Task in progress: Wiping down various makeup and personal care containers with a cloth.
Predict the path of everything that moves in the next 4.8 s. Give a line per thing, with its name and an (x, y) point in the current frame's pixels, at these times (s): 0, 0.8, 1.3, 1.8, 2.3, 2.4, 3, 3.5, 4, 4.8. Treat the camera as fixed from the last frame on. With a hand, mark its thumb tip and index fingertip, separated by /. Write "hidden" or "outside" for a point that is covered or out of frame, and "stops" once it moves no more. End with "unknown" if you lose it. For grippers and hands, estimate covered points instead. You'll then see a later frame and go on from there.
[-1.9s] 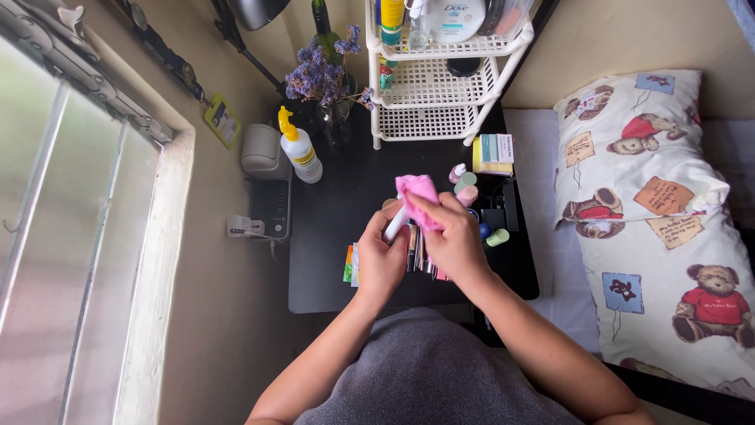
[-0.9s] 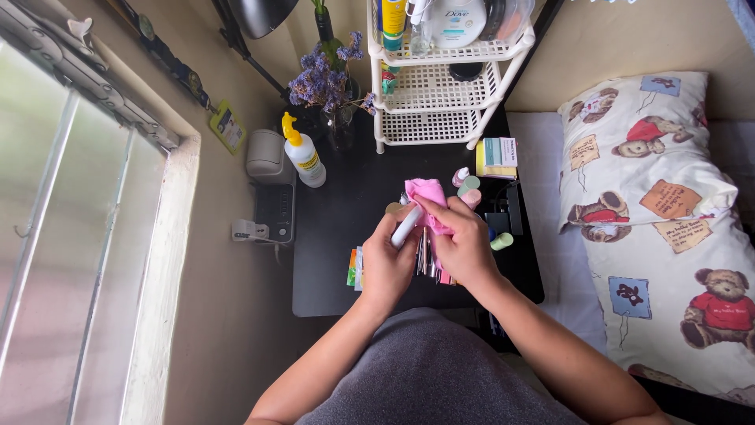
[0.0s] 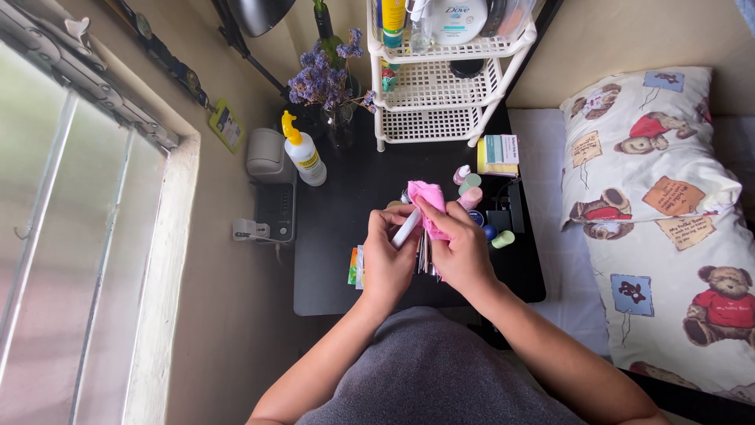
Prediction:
pink cloth: (428, 204) (427, 206) (440, 209) (432, 209) (431, 204) (418, 215) (406, 214) (398, 249) (409, 224) (407, 217)
left hand: (419, 226)/(404, 222) (419, 228)/(401, 211) (419, 228)/(411, 218) (421, 231)/(413, 217) (419, 234)/(403, 213) (415, 233)/(406, 203) (372, 209)/(408, 196) (368, 207)/(404, 193) (376, 210)/(410, 196) (379, 213)/(398, 203)
right hand: (434, 228)/(417, 196) (432, 226)/(416, 197) (442, 229)/(428, 199) (433, 231)/(420, 199) (435, 231)/(425, 198) (423, 240)/(410, 206) (420, 242)/(400, 210) (414, 264)/(390, 234) (416, 246)/(396, 222) (420, 243)/(393, 213)

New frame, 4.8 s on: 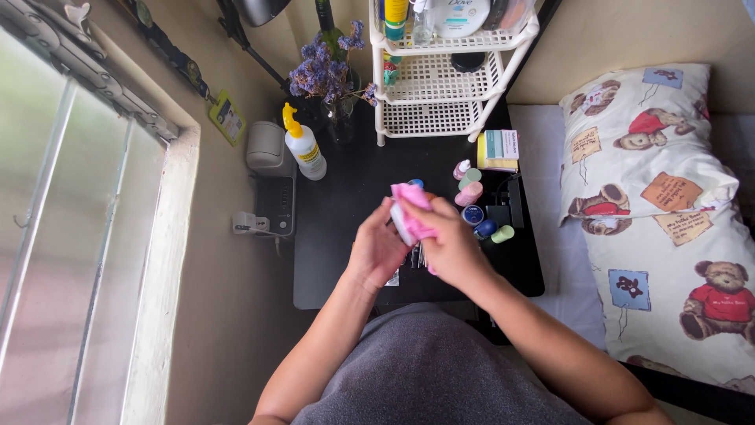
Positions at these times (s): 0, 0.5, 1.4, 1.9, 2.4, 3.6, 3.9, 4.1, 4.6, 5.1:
pink cloth: (413, 207) (399, 230) (424, 204) (433, 220) (428, 220) (559, 263) (569, 253) (574, 251) (553, 258) (504, 261)
round white compact with cartoon face: (401, 223) (395, 207) (406, 221) (401, 217) (403, 214) hidden hidden hidden (472, 52) (472, 52)
left hand: (384, 203)/(404, 194) (367, 194)/(395, 189) (380, 202)/(409, 190) (376, 201)/(398, 186) (378, 198)/(402, 184) (454, 25)/(440, 24) (467, 18)/(452, 21) (467, 17)/(459, 25) (455, 66)/(448, 64) (401, 183)/(409, 174)
right hand: (425, 233)/(399, 202) (418, 242)/(394, 218) (438, 231)/(414, 199) (445, 242)/(429, 209) (434, 246)/(426, 207) (561, 268)/(552, 244) (572, 261)/(561, 234) (577, 261)/(564, 234) (555, 264)/(548, 239) (504, 266)/(497, 244)

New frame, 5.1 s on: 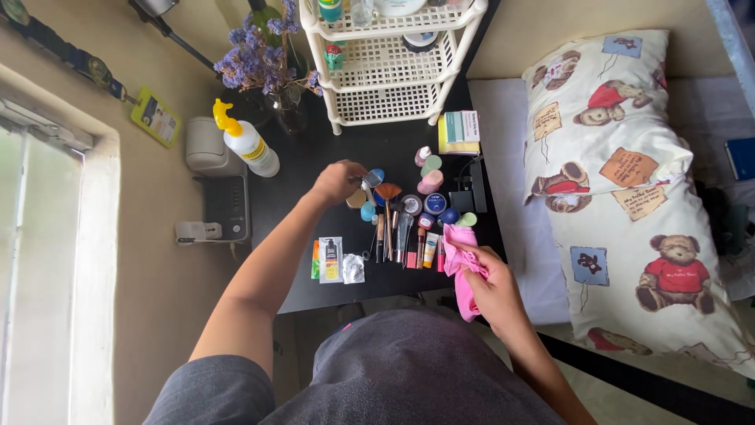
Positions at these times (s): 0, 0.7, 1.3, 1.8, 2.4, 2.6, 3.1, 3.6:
pink cloth: (462, 264) (463, 264) (459, 262) (432, 233) (347, 234) (346, 228) (359, 223) (322, 221)
round blue container: (380, 196) (386, 186) (382, 186) (378, 175) (357, 209) (354, 211) (347, 216) (342, 197)
left hand: (358, 184)/(366, 174) (380, 184)/(389, 185) (369, 195)/(387, 176) (382, 174)/(382, 168) (316, 206)/(348, 197) (322, 210)/(362, 204) (297, 200)/(351, 192) (284, 193)/(345, 188)
right hand: (463, 269)/(454, 247) (467, 272)/(460, 248) (461, 269)/(454, 245) (433, 232)/(430, 218) (370, 245)/(349, 228) (366, 243)/(345, 225) (378, 236)/(352, 217) (346, 237)/(321, 214)

